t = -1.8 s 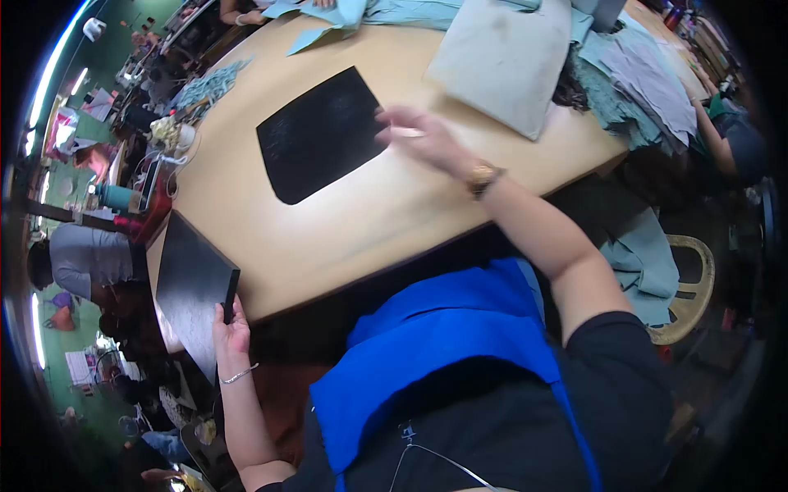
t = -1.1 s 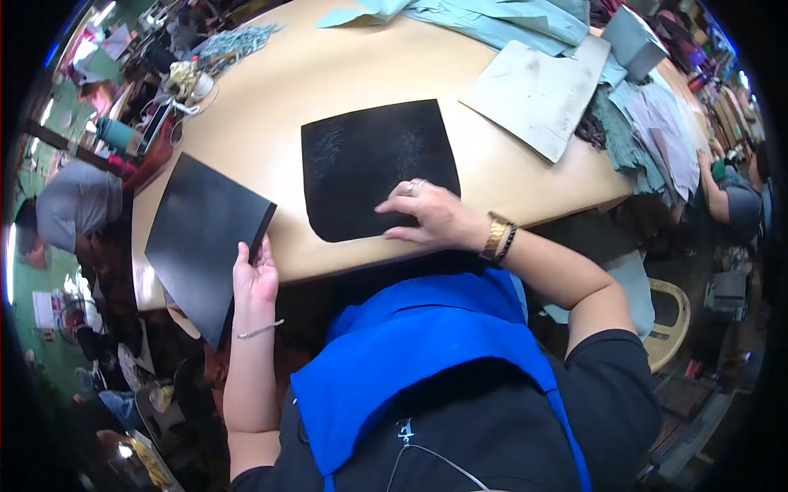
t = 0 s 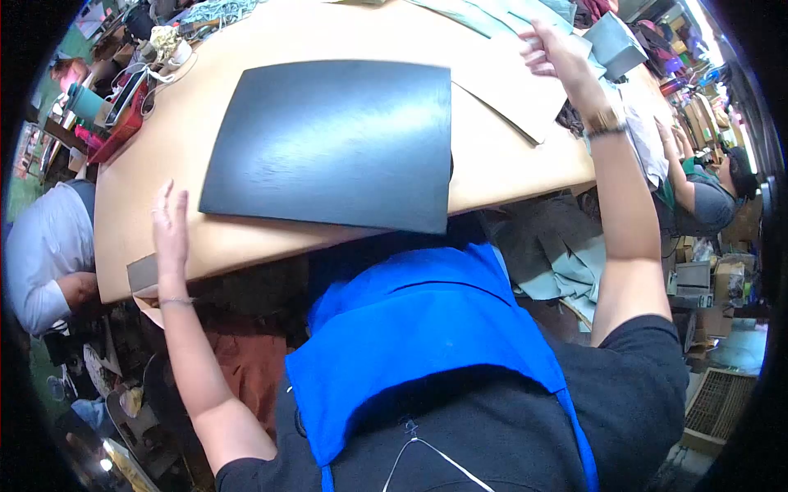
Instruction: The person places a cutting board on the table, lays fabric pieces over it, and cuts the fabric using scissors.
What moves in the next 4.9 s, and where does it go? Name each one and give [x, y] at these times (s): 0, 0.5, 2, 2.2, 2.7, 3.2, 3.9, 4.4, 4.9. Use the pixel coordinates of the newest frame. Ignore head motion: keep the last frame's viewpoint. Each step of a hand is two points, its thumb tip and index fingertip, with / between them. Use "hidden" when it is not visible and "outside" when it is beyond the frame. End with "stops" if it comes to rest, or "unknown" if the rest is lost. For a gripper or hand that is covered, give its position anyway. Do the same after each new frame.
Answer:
large black cutting board: [335, 145] [352, 145] stops
off-white cardboard pattern: [505, 86] [505, 86] [187, 191] [136, 242] [146, 211] [163, 192] [173, 187] stops
left hand: [180, 193]/[169, 185] [237, 208]/[231, 203] [160, 289]/[152, 265] [154, 291]/[144, 281] [164, 230]/[174, 224] [170, 229]/[182, 249] [414, 123]/[412, 106] [353, 88]/[331, 63] [356, 95]/[334, 72]
right hand: [532, 29]/[514, 35] [482, 201]/[478, 194] [445, 146]/[443, 129] [440, 147]/[439, 133] [437, 151]/[435, 141] [460, 146]/[456, 137] [553, 121]/[572, 117] [554, 123]/[570, 118] [571, 126]/[588, 123]

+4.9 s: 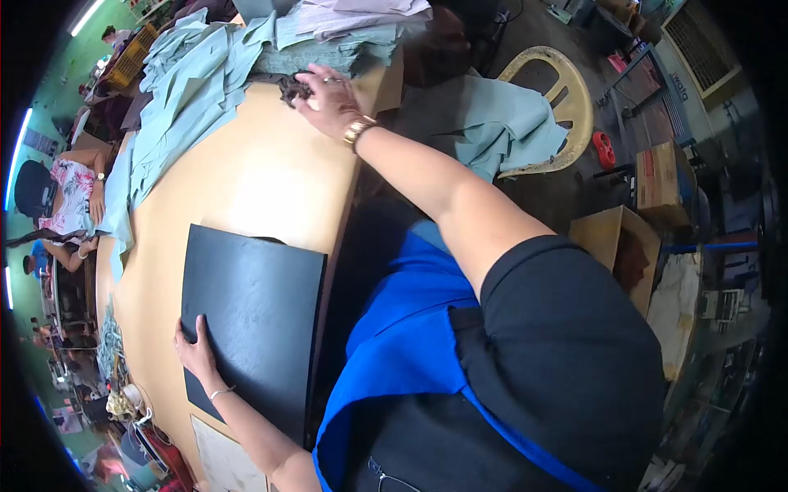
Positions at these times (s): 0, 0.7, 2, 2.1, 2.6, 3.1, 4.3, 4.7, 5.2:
light teal U-shaped fabric piece: hidden [487, 126] [229, 333] [232, 330] [235, 394] [201, 333] [214, 354] [206, 363] [208, 363]
large scissors with wrapped handles: [288, 86] [282, 90] [282, 90] [282, 90] [287, 91] [307, 107] [290, 107] [304, 105] [311, 224]
left hand: [199, 318]/[178, 321] [193, 321]/[175, 324] [226, 381]/[221, 383] [220, 405]/[218, 405] [167, 441]/[160, 449] [191, 321]/[172, 326] [206, 379]/[183, 379] [249, 333]/[207, 324] unknown
right hand: [295, 105]/[302, 79] [517, 99]/[521, 98] [260, 293]/[260, 286] [257, 278]/[257, 269] [291, 96]/[297, 81] [313, 117]/[327, 103] [289, 128]/[289, 113] [319, 115]/[326, 100] [333, 218]/[343, 228]

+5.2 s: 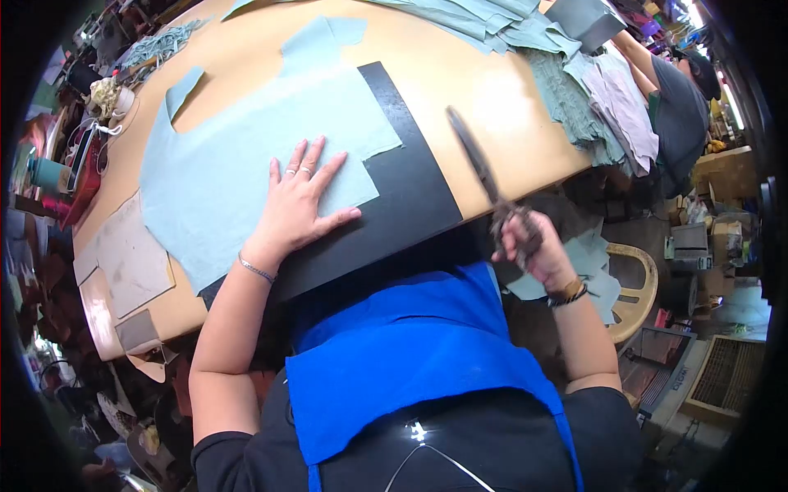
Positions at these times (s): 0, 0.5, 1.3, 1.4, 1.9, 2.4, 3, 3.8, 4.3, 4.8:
light teal U-shaped fabric piece: [254, 164] [259, 167] [275, 188] [276, 188] [280, 187] [285, 187] [294, 194] [297, 204] stops
large scissors with wrapped handles: [495, 197] [448, 241] [447, 258] [448, 258] [451, 256] [461, 255] [465, 261] [448, 238] stops
right hand: [519, 216]/[510, 228] [474, 274]/[454, 292] [457, 294]/[450, 298] [459, 294]/[452, 298] [460, 292]/[457, 297] [472, 296]/[468, 301] [468, 296]/[460, 300] [451, 275]/[447, 281] [454, 276]/[447, 282] [453, 269]/[446, 277]

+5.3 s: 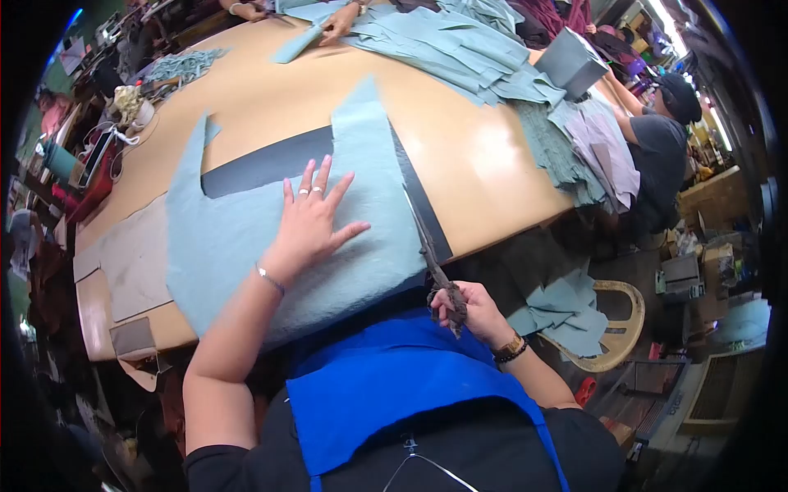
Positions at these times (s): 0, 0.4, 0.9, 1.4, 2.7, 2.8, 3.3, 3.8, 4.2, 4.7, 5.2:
light teal U-shaped fabric piece: [302, 246] [311, 246] [305, 246] [300, 247] [308, 260] [309, 261] [313, 250] [315, 254] [318, 261] [317, 262] hidden
large scissors with wrapped handles: [435, 268] [430, 257] [426, 244] [428, 253] [417, 228] [413, 218] [413, 216] [416, 228] [419, 233] [418, 226] [414, 225]
left hand: [366, 228]/[346, 174] [377, 244]/[361, 189] unknown
right hand: [440, 293]/[436, 304] [436, 280]/[431, 295] [430, 266]/[427, 286] [433, 275]/[430, 291] [418, 242]/[417, 263] [413, 233]/[413, 256] [413, 233]/[414, 251] [418, 245]/[414, 263] [418, 248]/[419, 267] [420, 236]/[420, 261] [418, 235]/[416, 260]

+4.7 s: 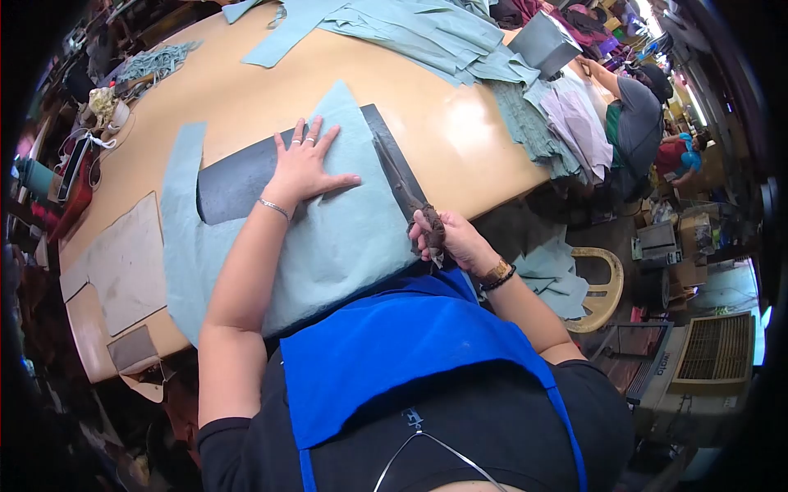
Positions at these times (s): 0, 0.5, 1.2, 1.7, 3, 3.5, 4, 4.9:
light teal U-shaped fabric piece: [314, 246] hidden hidden hidden [311, 259] [312, 254] [323, 256] [290, 286]
large scissors with wrapped handles: [412, 203] [409, 203] [406, 192] [403, 186] [397, 173] [401, 167] [400, 158] [436, 223]
right hand: [416, 213]/[416, 235] [414, 212]/[412, 235] [409, 205]/[408, 227] [403, 193]/[403, 215] [400, 180]/[401, 201] [398, 170]/[397, 194] [399, 159]/[397, 182] [461, 240]/[463, 260]

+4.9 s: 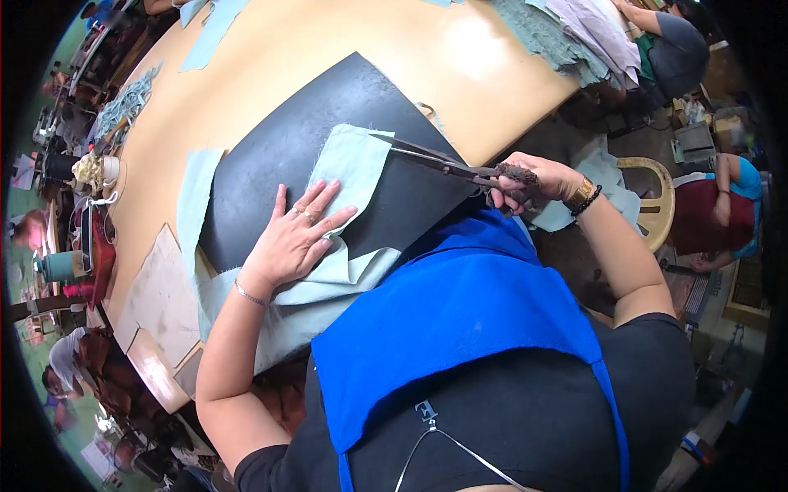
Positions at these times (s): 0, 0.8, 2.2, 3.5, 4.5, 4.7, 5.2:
light teal U-shaped fabric piece: [314, 283] [308, 277] [299, 294] [331, 199] [216, 127] [203, 171] [195, 217]
large scissors with wrapped handles: [462, 169] [454, 161] [420, 147] [490, 65] [484, 70] [481, 76] [477, 199]
left hand: [333, 239]/[352, 211] [334, 240]/[355, 214] [332, 242]/[354, 216] [285, 170]/[231, 144] [250, 177]/[220, 153] [214, 224]/[186, 195] [348, 246]/[346, 228]
right hand: [495, 184]/[502, 205] [491, 185]/[496, 195] [448, 164]/[456, 173] [490, 83]/[478, 88] [485, 90]/[474, 94] [490, 102]/[477, 111] [526, 218]/[525, 223]

